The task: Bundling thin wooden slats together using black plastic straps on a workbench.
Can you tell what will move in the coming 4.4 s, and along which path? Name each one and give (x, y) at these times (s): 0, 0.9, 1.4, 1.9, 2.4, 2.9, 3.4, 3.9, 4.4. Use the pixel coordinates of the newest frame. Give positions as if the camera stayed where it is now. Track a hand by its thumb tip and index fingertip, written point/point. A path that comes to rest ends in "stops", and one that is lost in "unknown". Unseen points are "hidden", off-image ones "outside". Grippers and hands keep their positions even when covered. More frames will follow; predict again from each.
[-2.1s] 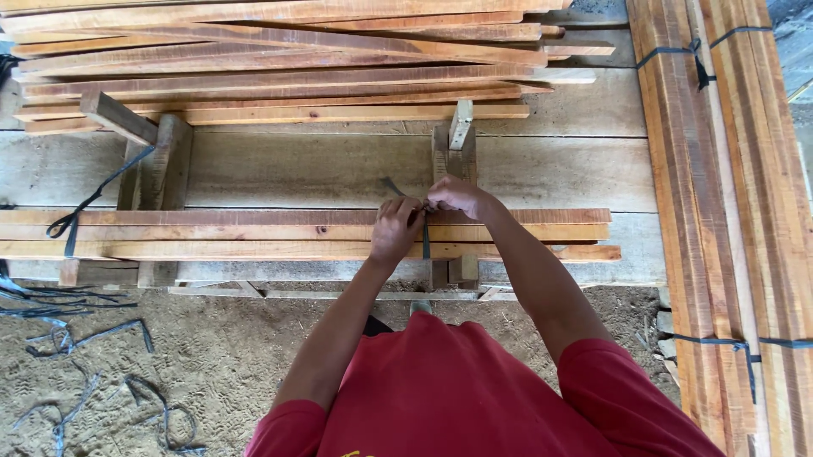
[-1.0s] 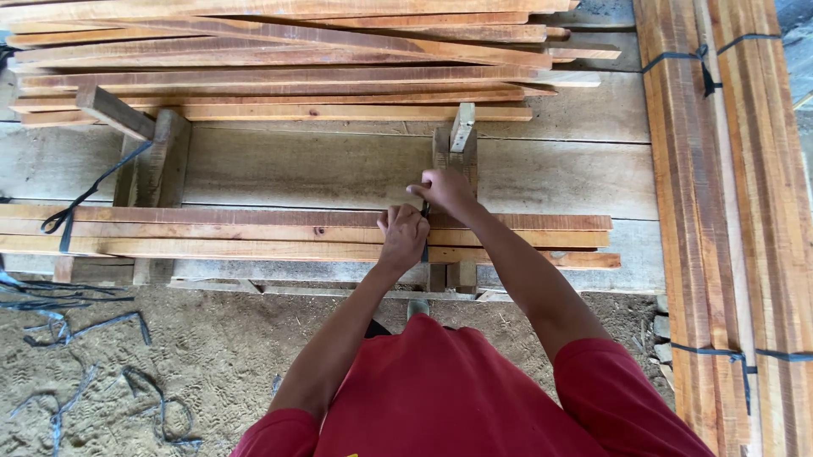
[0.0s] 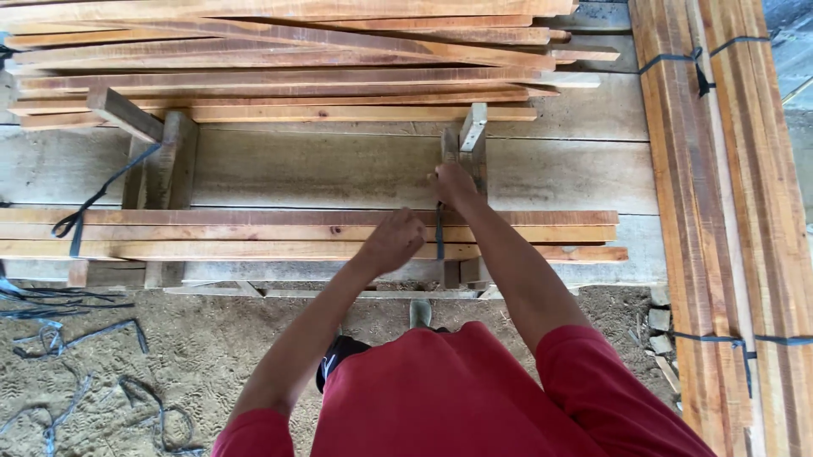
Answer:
strapped bundle of wooden slats: (299, 235) (291, 257) (262, 258) (265, 241) (260, 217) (275, 215) (273, 211) (270, 211) (261, 211)
black plastic strap: (440, 225) (437, 250) (420, 248) (421, 209) (420, 212) (432, 212) (427, 206) stops
left hand: (422, 240)/(418, 235) (244, 238)/(234, 233) (195, 279)/(183, 228) (192, 255)/(198, 210) (190, 225)/(172, 186) (276, 226)/(278, 188) (197, 224)/(182, 183) (203, 224)/(189, 183) (195, 222)/(185, 180)
right hand: (434, 173)/(441, 185) (364, 228)/(382, 223) (357, 276)/(358, 231) (361, 247)/(366, 215) (350, 224)/(371, 186) (294, 230)/(284, 185) (362, 228)/(373, 181) (353, 235)/(360, 170) (352, 235)/(359, 172)

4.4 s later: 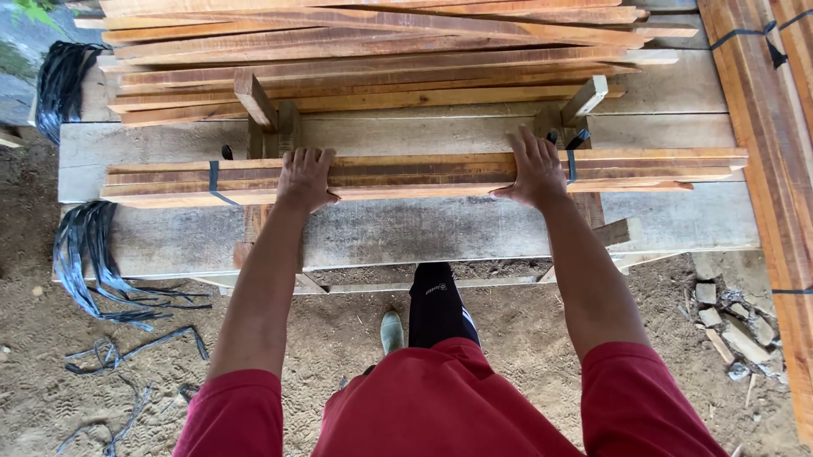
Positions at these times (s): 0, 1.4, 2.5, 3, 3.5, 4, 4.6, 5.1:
strapped bundle of wooden slats: (419, 176) (422, 140) (420, 135) (424, 133) (432, 131) (439, 136) (458, 137) (465, 137)
black plastic strap: (572, 166) (571, 130) (564, 123) (574, 100) (580, 98) (589, 105) (560, 134) (561, 136)
left hand: (331, 197)/(328, 155) (331, 168)/(325, 128) (331, 162)/(335, 119) (313, 162)/(312, 118) (318, 161)/(315, 119) (384, 166)/(373, 110) (547, 172)/(560, 111) (531, 160)/(549, 119)
right hand: (494, 198)/(508, 136) (498, 166)/(510, 117) (478, 152)/(475, 106) (526, 155)/(528, 106) (525, 154)/(529, 107) (530, 161)/(533, 110) (663, 163)/(667, 107) (652, 162)/(652, 106)

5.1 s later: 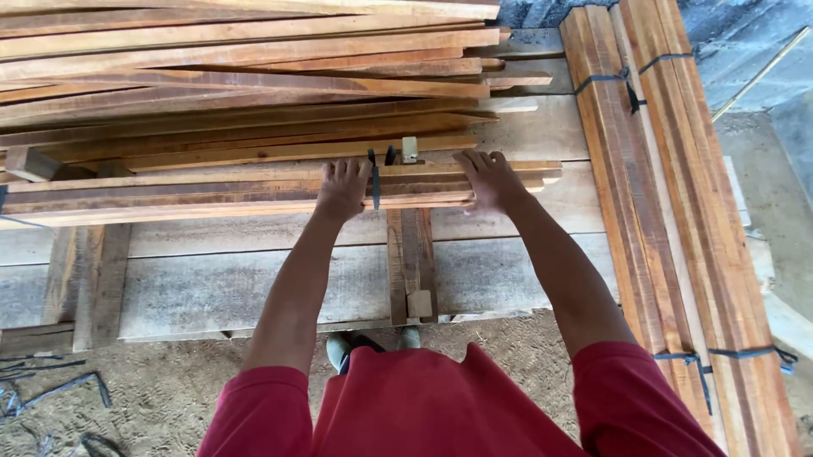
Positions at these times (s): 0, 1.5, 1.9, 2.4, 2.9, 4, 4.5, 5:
strapped bundle of wooden slats: (248, 192) (237, 195) (219, 203) (230, 199) (221, 200) (222, 203) (226, 201) (203, 207)
black plastic strap: (376, 185) (376, 191) (383, 171) (373, 197) (359, 197) (354, 197) (352, 196) (303, 205)
left hand: (358, 208)/(363, 167) (354, 213)/(365, 172) (252, 216)/(250, 170) (174, 224)/(163, 182) (168, 222)/(151, 180) (167, 222)/(152, 176) (179, 217)/(156, 172) (106, 239)/(113, 201)
right hand: (466, 214)/(458, 156) (432, 221)/(459, 162) (346, 243)/(367, 177) (305, 228)/(319, 175) (289, 226)/(307, 176) (261, 207)/(302, 176) (267, 199)/(306, 173) (171, 232)/(209, 175)

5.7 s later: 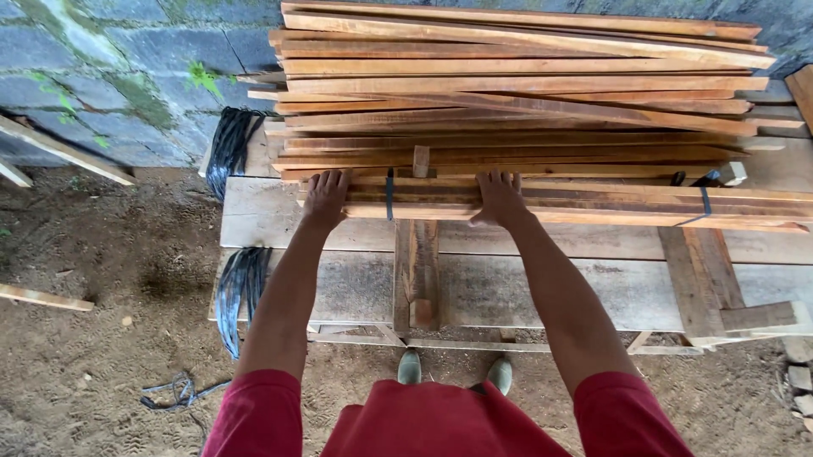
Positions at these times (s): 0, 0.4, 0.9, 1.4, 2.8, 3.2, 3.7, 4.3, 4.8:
left hand: (339, 219)/(348, 172) (360, 216)/(349, 185) (361, 218)/(347, 188) (402, 217)/(390, 166) (488, 229)/(489, 194) stops
right hand: (472, 224)/(479, 178) (460, 221)/(471, 186) (457, 221)/(476, 194) (462, 224)/(486, 182) (635, 232)/(648, 190) stops

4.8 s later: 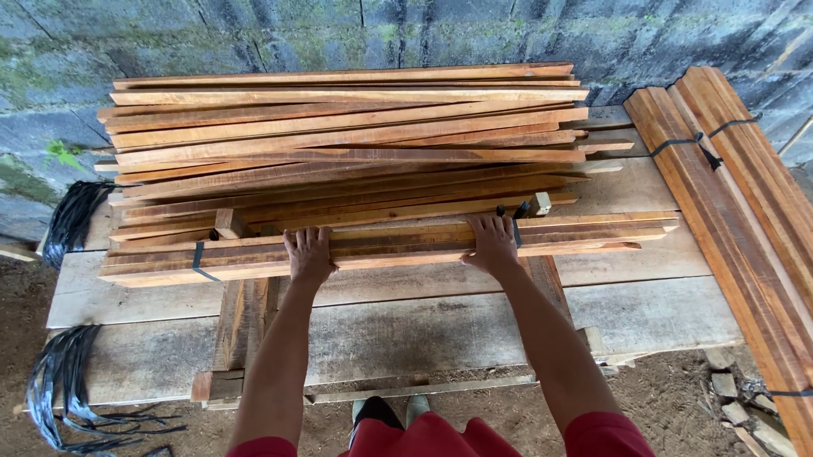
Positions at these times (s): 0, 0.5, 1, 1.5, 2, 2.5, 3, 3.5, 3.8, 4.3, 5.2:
strapped bundle of wooden slats: (391, 246) (392, 246) (392, 247) (391, 250) (383, 286) (381, 311) (389, 296) (377, 272) (374, 270) (376, 260) (387, 263)
black plastic strap: (516, 232) (515, 231) (516, 232) (514, 237) (518, 271) (518, 293) (512, 277) (506, 262) (505, 260) (503, 244) (516, 250)
left hand: (333, 268)/(326, 233) (335, 270)/(327, 228) (337, 268)/(330, 233) (329, 274)/(324, 237) (319, 305)/(314, 273) (319, 333)/(312, 296) (321, 314)/(317, 273) (321, 291)/(306, 259) (316, 293)/(308, 258) (315, 284)/(310, 249) (365, 283)/(360, 243)
right hand: (464, 259)/(469, 221) (459, 260)/(468, 214) (459, 261)/(468, 222) (469, 262)/(468, 225) (470, 290)/(473, 266) (463, 331)/(472, 293) (464, 305)/(469, 262) (451, 289)/(472, 245) (454, 285)/(469, 244) (456, 276)/(469, 234) (457, 283)/(461, 234)

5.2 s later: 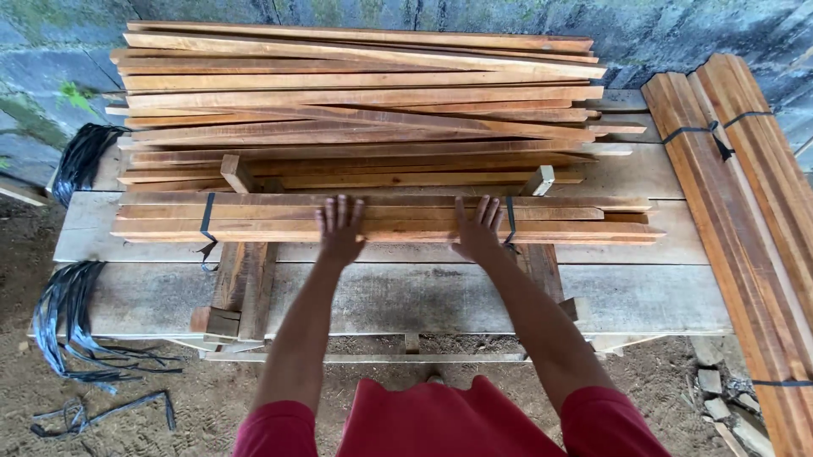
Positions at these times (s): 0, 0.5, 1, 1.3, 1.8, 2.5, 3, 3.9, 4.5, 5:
black plastic strap: (511, 217) hidden hidden hidden hidden hidden hidden (496, 217) (492, 213) (491, 211)
left hand: (363, 238)/(360, 197) (398, 242)/(414, 209) (372, 244)/(380, 195) (370, 243)/(378, 194) (371, 242)/(378, 194) (371, 241)/(378, 192) (369, 241)/(374, 194) (343, 244)/(366, 214) (275, 242)/(289, 195) (280, 242)/(290, 198)
right hand: (452, 246)/(459, 198) (485, 247)/(464, 202) (477, 247)/(484, 197) (477, 242)/(485, 197) (478, 242)/(486, 197) (477, 242)/(485, 195) (470, 242)/(481, 186) (407, 252)/(418, 199) (353, 248)/(359, 189) (353, 242)/(353, 192)

